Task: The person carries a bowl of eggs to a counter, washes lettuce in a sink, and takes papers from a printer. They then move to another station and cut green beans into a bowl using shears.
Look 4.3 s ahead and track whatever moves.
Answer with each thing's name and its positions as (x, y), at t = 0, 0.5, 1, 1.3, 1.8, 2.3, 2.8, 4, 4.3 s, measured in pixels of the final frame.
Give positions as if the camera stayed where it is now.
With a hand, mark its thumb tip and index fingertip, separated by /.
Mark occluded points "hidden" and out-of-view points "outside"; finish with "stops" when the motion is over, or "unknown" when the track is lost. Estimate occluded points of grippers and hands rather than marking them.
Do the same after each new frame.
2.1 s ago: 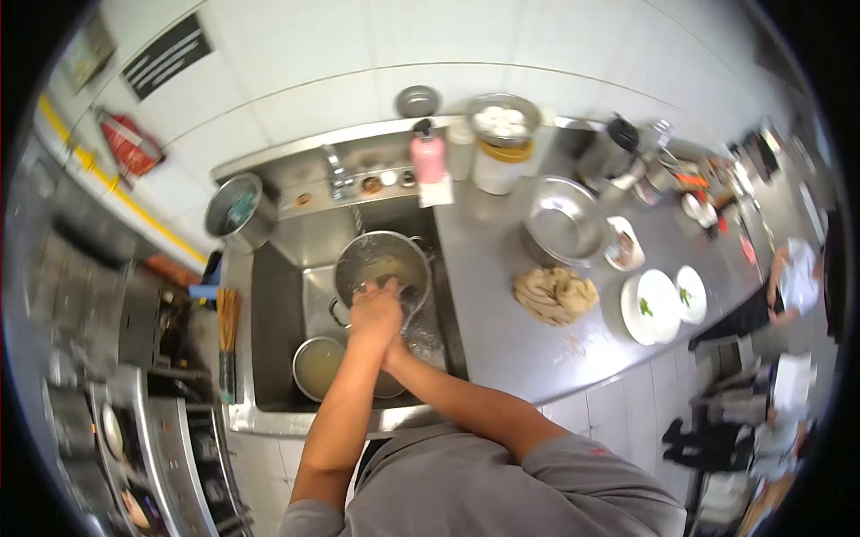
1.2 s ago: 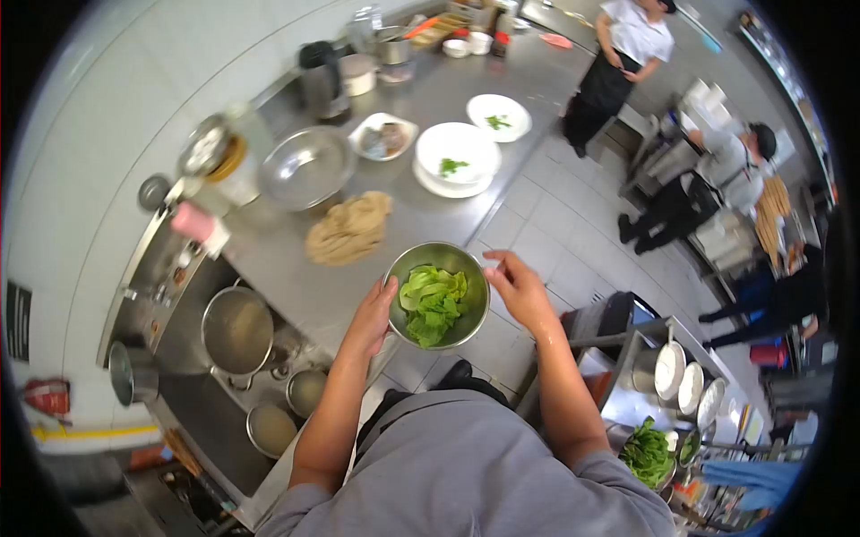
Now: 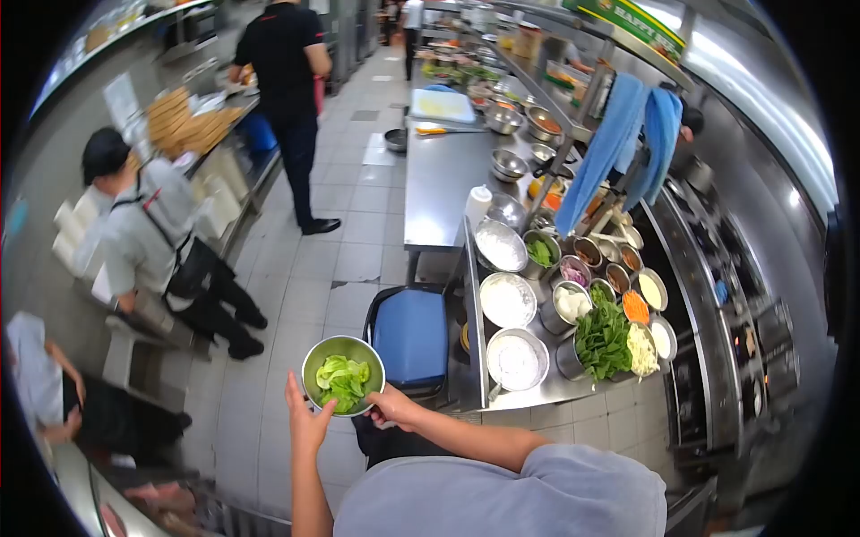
steel bowl of lettuce: (343, 377) (318, 283) (323, 228) (382, 206) (440, 176) (450, 168) (514, 141) stops
left hand: (331, 401)/(290, 368) (264, 382)/(262, 382) (252, 288)/(255, 289) (266, 243)/(270, 245) (306, 195)/(308, 198) (324, 187)/(324, 190) (293, 183)/(293, 186) (338, 130)/(336, 134) (368, 101)/(366, 105)
right hand: (366, 396)/(363, 396) (328, 289)/(324, 296) (320, 215)/(317, 222) (369, 185)/(367, 192) (428, 150)/(431, 159) (439, 145)/(437, 149) (471, 129)/(475, 133) (389, 146)/(388, 149) (391, 101)/(392, 104)

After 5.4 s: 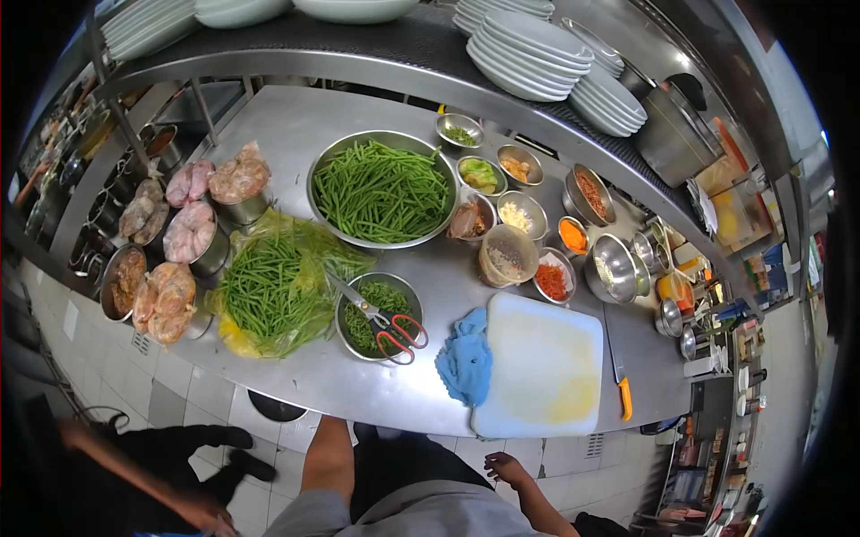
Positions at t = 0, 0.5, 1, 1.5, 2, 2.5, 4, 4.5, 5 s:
large empty white bowl: hidden hidden hidden (456, 470) (579, 500) (610, 533) (710, 466) (735, 465) (740, 447)
left hand: (335, 361)/(340, 357) (337, 361)/(341, 358) (326, 393)/(327, 385) (447, 458)/(455, 443) (586, 493)/(592, 487) (639, 508)/(627, 509) (698, 437)/(693, 436) (705, 431)/(702, 429) (707, 443)/(704, 443)
right hand: (486, 460)/(486, 457) (468, 469)/(471, 462) (482, 469)/(484, 464) (501, 491)/(502, 485) (591, 528)/(585, 525) outside (712, 471)/(709, 469) (736, 467)/(733, 467) (742, 459)/(739, 459)

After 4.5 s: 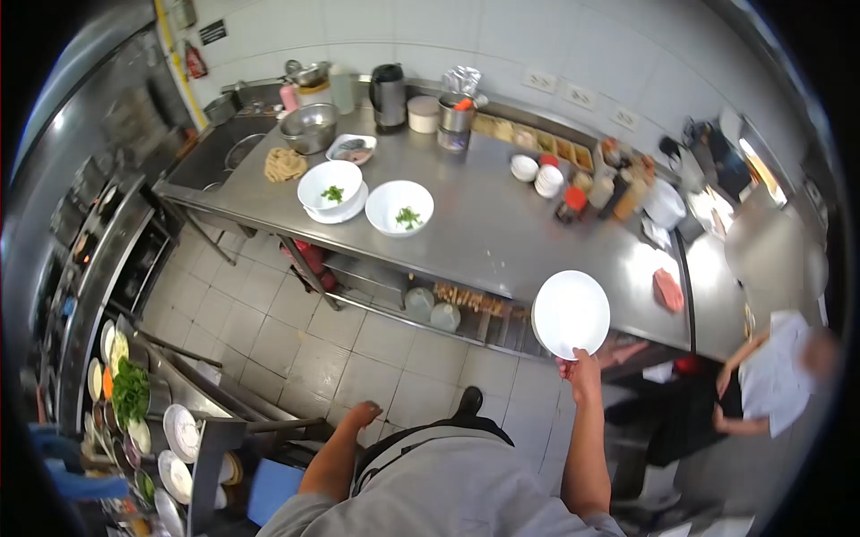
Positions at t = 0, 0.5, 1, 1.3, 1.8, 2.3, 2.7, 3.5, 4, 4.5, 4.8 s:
large empty white bowl: (571, 314) (536, 226) stops
white plate: (665, 203) (665, 203) (665, 203) (665, 203) (665, 203) (665, 203) (665, 203) (665, 200) (672, 194) (680, 199) (676, 230)
left hand: (386, 412)/(384, 407) (430, 400)/(429, 396) (472, 339)/(469, 339) (484, 353)/(479, 356) (518, 370)/(509, 371) (517, 379)/(510, 376) (524, 372)/(518, 374) (503, 385)/(497, 384) (491, 339)/(483, 339) (538, 234)/(513, 236) (530, 235)/(518, 228)
right hand: (575, 347)/(565, 347) (576, 255)/(569, 259) (688, 240)/(685, 241) (721, 227)/(718, 228) (709, 210)/(706, 217) (715, 208)/(714, 213) (720, 197)/(718, 198) (677, 205)/(681, 213) (683, 205)/(682, 209) (692, 212)/(693, 212) (691, 239)/(689, 232)

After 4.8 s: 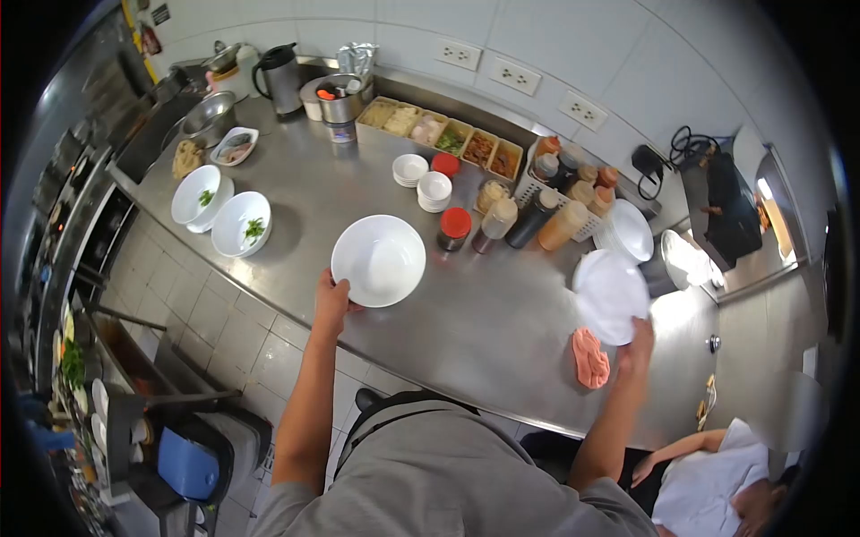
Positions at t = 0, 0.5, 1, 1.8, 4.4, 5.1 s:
large empty white bowl: (378, 260) (405, 288) (370, 276) (353, 253) (358, 264) (349, 265)
white plate: (611, 295) (430, 333) (383, 291) stops
left hand: (348, 280)/(345, 265) (360, 300)/(360, 283) (342, 302)/(338, 285) (275, 301)/(268, 291) (411, 530)/(411, 528) (353, 511)/(355, 510)
right hand: (631, 315)/(635, 300) (453, 314)/(456, 297) (454, 283)/(461, 275) (705, 267)/(713, 275) (359, 215)/(346, 208) (363, 227)/(357, 218)

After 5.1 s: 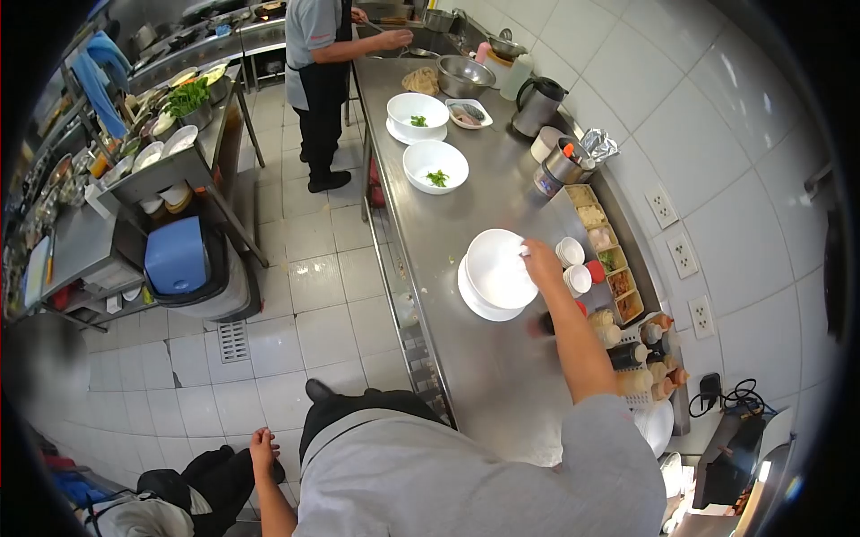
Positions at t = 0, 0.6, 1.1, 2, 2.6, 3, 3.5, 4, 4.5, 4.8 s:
large empty white bowl: (503, 268) (489, 267) (472, 272) stops
blue swing lid of trash bin: (175, 255) (175, 255) (175, 255) (161, 246) (144, 261) stops
white paper napkin: (521, 252) (459, 249) (260, 269) (165, 281) hidden hidden hidden hidden hidden hidden
left hand: (266, 428)/(267, 428) (224, 422)/(227, 423) (172, 411)/(177, 413) (113, 419)/(117, 422) (53, 363)/(57, 365) (50, 372)/(53, 376) (45, 373)/(49, 377) unknown
right hand: (523, 256)/(525, 246) (449, 243)/(473, 245) (251, 262)/(257, 264) (166, 285)/(168, 285) (65, 300)/(68, 300) (43, 224)/(46, 215) (53, 205)/(56, 200) unknown

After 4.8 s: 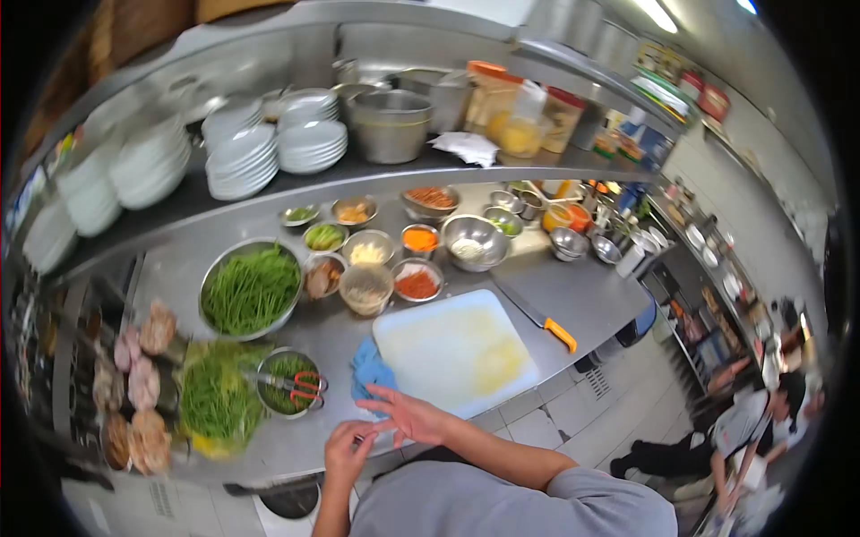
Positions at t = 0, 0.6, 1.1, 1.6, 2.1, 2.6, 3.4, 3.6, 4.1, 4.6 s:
white paper order ticket: (635, 115) (635, 115) (635, 115) (635, 115) (635, 115) (635, 115) (484, 124) (460, 147) hidden hidden
left hand: (374, 434)/(368, 419) (467, 414)/(459, 399) (556, 380)/(551, 377) (547, 365)/(544, 364) (515, 353)/(513, 354) (490, 372)/(486, 372) (506, 457)/(500, 457) (490, 507)/(486, 508) outside outside
right hand: (395, 391)/(369, 386) (481, 428)/(470, 407) (578, 383)/(574, 383) (666, 331)/(660, 334) (646, 259)/(642, 255) (653, 123)/(649, 122) (494, 106)/(482, 97) (475, 134)/(468, 129) (467, 360)/(452, 353) outside

